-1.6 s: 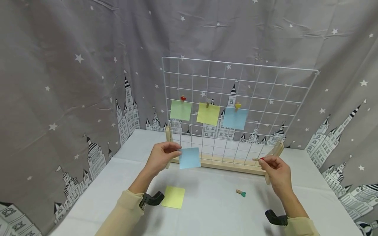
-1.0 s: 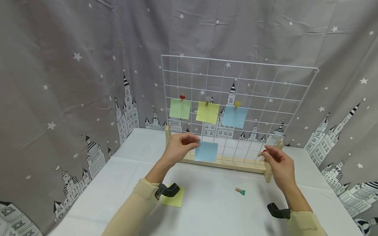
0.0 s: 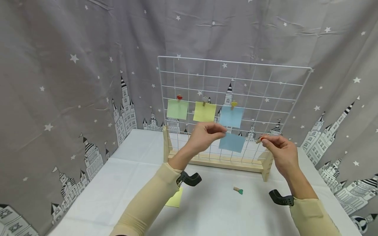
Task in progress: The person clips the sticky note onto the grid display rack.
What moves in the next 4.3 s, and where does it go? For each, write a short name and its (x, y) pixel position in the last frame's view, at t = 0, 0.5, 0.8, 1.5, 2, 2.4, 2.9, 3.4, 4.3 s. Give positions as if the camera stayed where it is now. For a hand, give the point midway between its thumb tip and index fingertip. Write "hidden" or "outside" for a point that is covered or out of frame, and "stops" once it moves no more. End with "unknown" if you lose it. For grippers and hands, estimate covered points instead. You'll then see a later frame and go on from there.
blue sticky note: (232, 142) (240, 137) (245, 131) (252, 124) (254, 121) stops
wooden clip with red heart: (260, 139) (263, 134) (264, 125) (265, 110) (264, 106) (261, 105) (259, 106) stops
left hand: (219, 133) (227, 125) (232, 121) (240, 114) (243, 112) (242, 110) stops
right hand: (254, 139) (259, 129) (260, 122) (262, 109) (259, 106) (256, 106) (254, 106) (253, 107) (254, 110)

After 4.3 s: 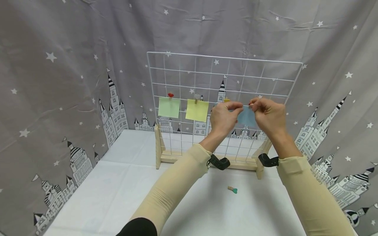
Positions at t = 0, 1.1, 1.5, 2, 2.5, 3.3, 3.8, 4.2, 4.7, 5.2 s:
left hand: (236, 106) (235, 107) (234, 107) (233, 109) (231, 110) (213, 118) (196, 127) (181, 131) (171, 137) (163, 145)
right hand: (248, 108) (248, 102) (249, 102) (249, 103) (250, 104) (251, 109) (252, 117) (253, 125) (247, 136) (244, 148)

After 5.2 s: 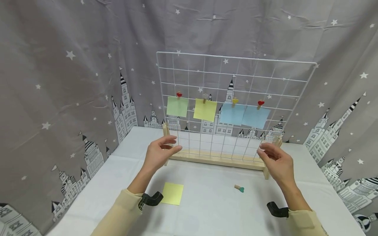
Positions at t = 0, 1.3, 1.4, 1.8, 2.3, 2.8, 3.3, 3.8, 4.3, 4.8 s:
yellow sticky note: (172, 193) (172, 193) (172, 193) (172, 193) (172, 193) (172, 193) (172, 193) (171, 194) (173, 193) (178, 186)
left hand: (172, 142) (160, 164) (160, 166) (159, 171) (157, 179) (158, 182) (160, 185) (161, 186) (162, 183) (165, 177)
right hand: (252, 148) (243, 167) (242, 168) (239, 173) (238, 178) (234, 183) (233, 186) (234, 187) (235, 185) (237, 181)

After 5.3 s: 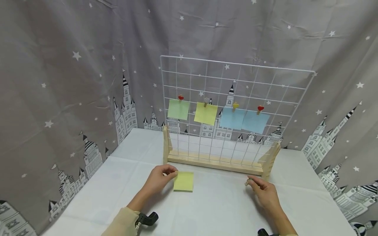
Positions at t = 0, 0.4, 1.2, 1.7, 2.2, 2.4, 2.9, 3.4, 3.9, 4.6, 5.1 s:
yellow sticky note: (184, 182) (188, 178) (208, 168) (217, 167) (225, 167) (229, 166) (240, 163) (250, 157) (261, 146) (271, 133) (276, 130)
wooden clip with teal heart: (247, 182) (250, 180) (259, 168) (263, 166) (262, 164) (263, 162) (269, 154) (276, 144) (284, 129) (287, 120) (288, 116)
left hand: (171, 172) (176, 169) (195, 159) (204, 158) (212, 157) (215, 156) (226, 153) (236, 146) (246, 136) (257, 123) (261, 120)
right hand: (241, 177) (243, 176) (251, 166) (254, 162) (255, 161) (256, 159) (262, 153) (270, 142) (278, 127) (282, 118) (281, 113)

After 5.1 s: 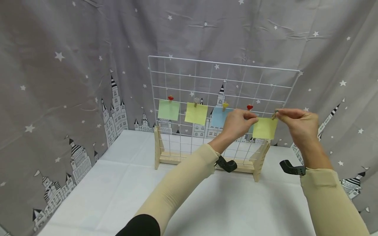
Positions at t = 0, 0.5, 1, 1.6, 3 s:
yellow sticky note: (265, 128) (267, 125) (266, 124) (264, 122) (263, 121)
wooden clip with teal heart: (275, 115) (274, 111) (270, 111) stops
right hand: (269, 112) (268, 109) (264, 107) (260, 108) (261, 107)

